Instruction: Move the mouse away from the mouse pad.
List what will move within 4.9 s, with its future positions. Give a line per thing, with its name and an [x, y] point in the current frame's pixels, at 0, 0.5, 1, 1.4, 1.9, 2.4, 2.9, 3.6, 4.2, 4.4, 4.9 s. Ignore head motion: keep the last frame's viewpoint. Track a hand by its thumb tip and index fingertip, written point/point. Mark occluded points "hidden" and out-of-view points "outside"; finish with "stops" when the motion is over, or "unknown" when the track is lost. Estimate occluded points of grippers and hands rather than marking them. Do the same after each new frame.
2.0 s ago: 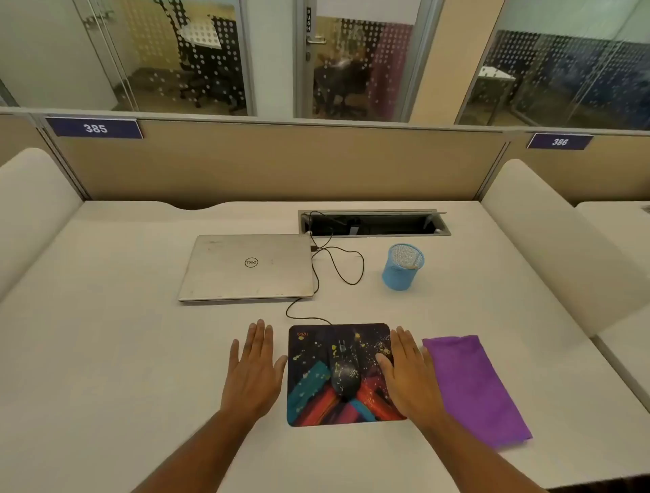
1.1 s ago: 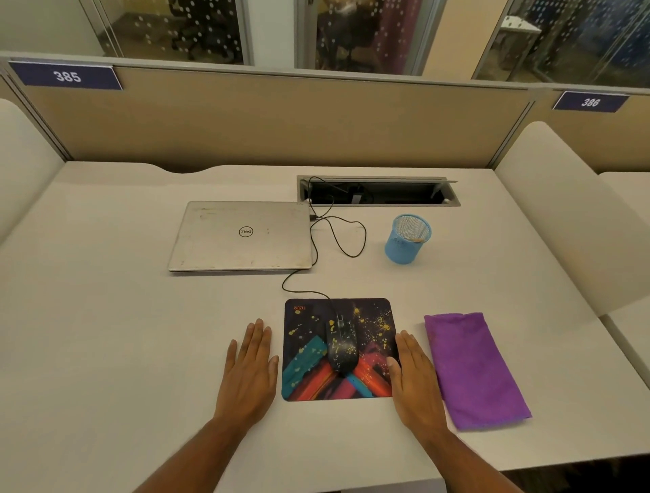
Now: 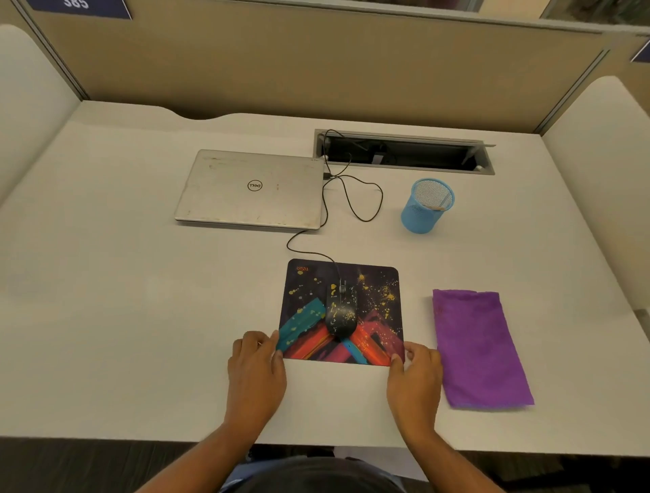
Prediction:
black wired computer mouse: [341, 310] [341, 310] [341, 310] [341, 310] [341, 310] [343, 330] [342, 328] [246, 315] [187, 313] [188, 313] [195, 311]
colorful mouse pad: [341, 311] [341, 312] [338, 328] [338, 330] [336, 331] [341, 333] stops
left hand: [280, 355]/[273, 335] [276, 344]/[277, 331] [271, 363]/[272, 349] [273, 365]/[271, 353] [287, 360]/[276, 338] [359, 337]/[319, 306] [355, 334]/[317, 302] [269, 327]/[226, 293] [210, 324]/[165, 295] [210, 325]/[166, 297] [210, 328]/[169, 305]
right hand: [391, 354]/[406, 346] [405, 348]/[408, 346] [403, 364]/[407, 362] [402, 368]/[406, 367] [404, 351]/[409, 344] [402, 339]/[402, 327] [401, 338]/[402, 328] [398, 343]/[403, 330] [401, 340]/[404, 329] stops

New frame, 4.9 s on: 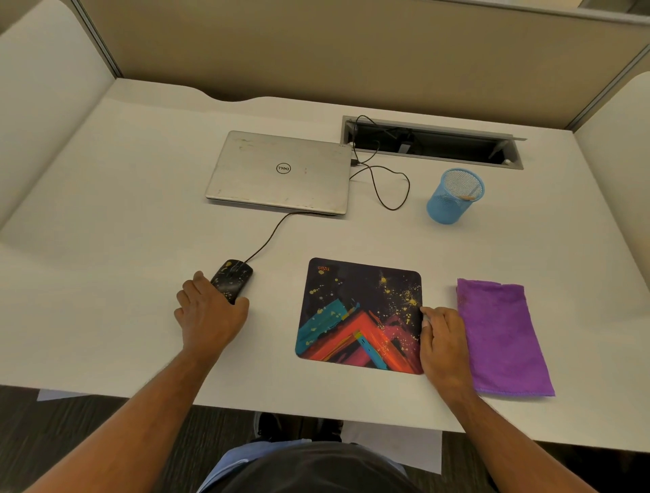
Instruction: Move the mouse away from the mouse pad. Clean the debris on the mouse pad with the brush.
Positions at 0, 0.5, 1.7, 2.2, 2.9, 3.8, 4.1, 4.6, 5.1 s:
small pink-bristled brush: [465, 197] [465, 197] [465, 197] [462, 197] [503, 182] [410, 269] [403, 266] [414, 263] [414, 266]
left hand: [239, 303]/[201, 278] [260, 292]/[216, 261] [454, 193]/[444, 163] [459, 194]/[449, 168] [442, 196]/[441, 167] [371, 313]/[365, 260] [367, 320]/[365, 262] stops
right hand: [423, 322]/[426, 316] [421, 324]/[424, 317] [462, 206]/[470, 187] [461, 199]/[461, 192] [523, 186]/[520, 180] [416, 269]/[420, 263] [397, 266]/[402, 258] [412, 256]/[419, 253] [415, 259]/[420, 256]

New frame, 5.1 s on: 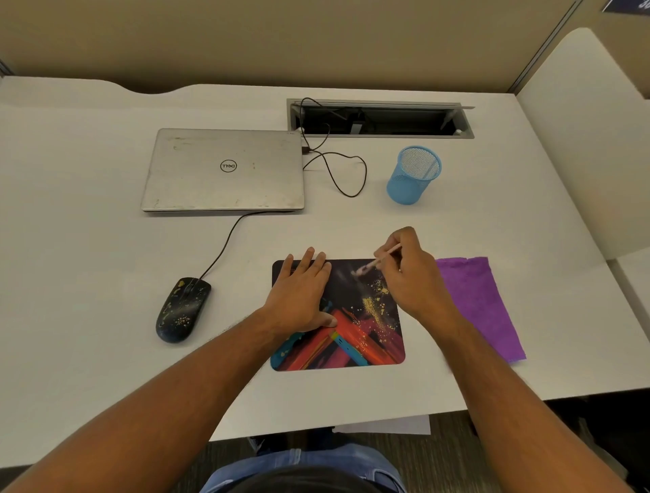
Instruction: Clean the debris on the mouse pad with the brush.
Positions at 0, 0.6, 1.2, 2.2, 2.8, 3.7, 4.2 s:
small pink-bristled brush: [381, 258] [396, 256] [403, 274] [401, 263] [381, 284] [411, 299] [413, 314]
right hand: [381, 250]/[386, 247] [398, 254]/[401, 250] [404, 266]/[410, 263] [404, 259]/[410, 257] [381, 280]/[385, 278] [413, 292]/[418, 293] [415, 302]/[422, 304]

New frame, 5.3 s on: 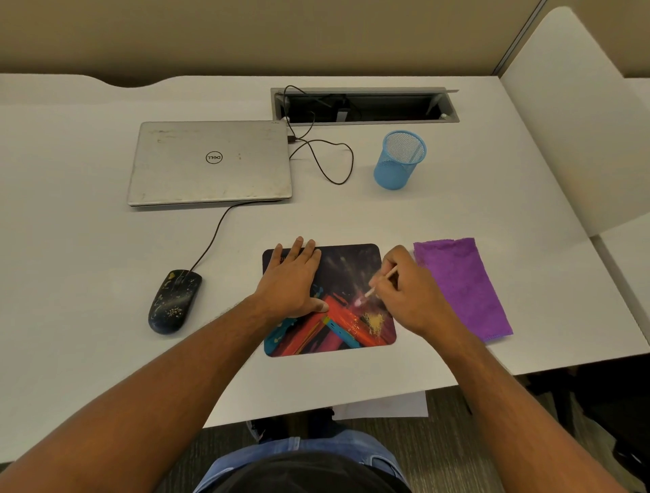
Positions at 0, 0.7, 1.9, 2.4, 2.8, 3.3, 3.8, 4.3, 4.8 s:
small pink-bristled brush: [378, 286] [376, 305] [391, 306] [411, 312] [406, 318] [410, 322] [413, 327] [423, 322] [404, 323]
right hand: [374, 271]/[380, 270] [371, 298]/[377, 295] [390, 299]/[393, 299] [416, 301]/[418, 300] [409, 308]/[413, 308] [409, 313]/[413, 309] [412, 317]/[416, 314] [424, 317]/[429, 315] [402, 324]/[404, 319]

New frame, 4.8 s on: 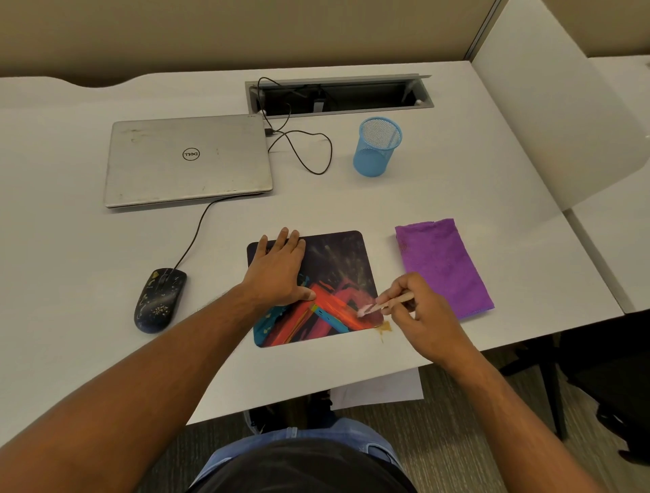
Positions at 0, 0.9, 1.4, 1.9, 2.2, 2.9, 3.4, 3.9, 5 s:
small pink-bristled brush: [388, 303] [401, 300] [384, 271] [362, 241] [368, 227] [352, 226] [343, 243] [347, 233] [333, 235]
right hand: [387, 304]/[388, 299] [405, 297]/[406, 293] [384, 264]/[389, 262] [361, 233]/[365, 230] [366, 226]/[372, 223] [355, 218]/[358, 217] [344, 224]/[347, 221] [349, 226]/[352, 224] [331, 234]/[334, 230]

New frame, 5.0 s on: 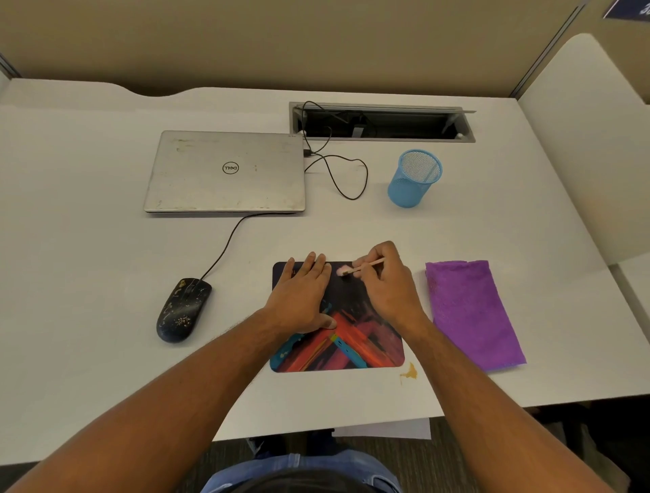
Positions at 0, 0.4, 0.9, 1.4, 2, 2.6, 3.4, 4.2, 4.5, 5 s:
small pink-bristled brush: [363, 266] [365, 267] [363, 282] [374, 278] [372, 283] [367, 265] [363, 274] [364, 266] [376, 275] [400, 271]
right hand: [360, 264]/[365, 261] [365, 263]/[370, 262] [364, 272]/[369, 269] [377, 259]/[380, 258] [374, 265]/[378, 264] [367, 264]/[370, 263] [364, 271]/[369, 271] [364, 268]/[367, 267] [374, 262]/[379, 263] [402, 268]/[405, 266]

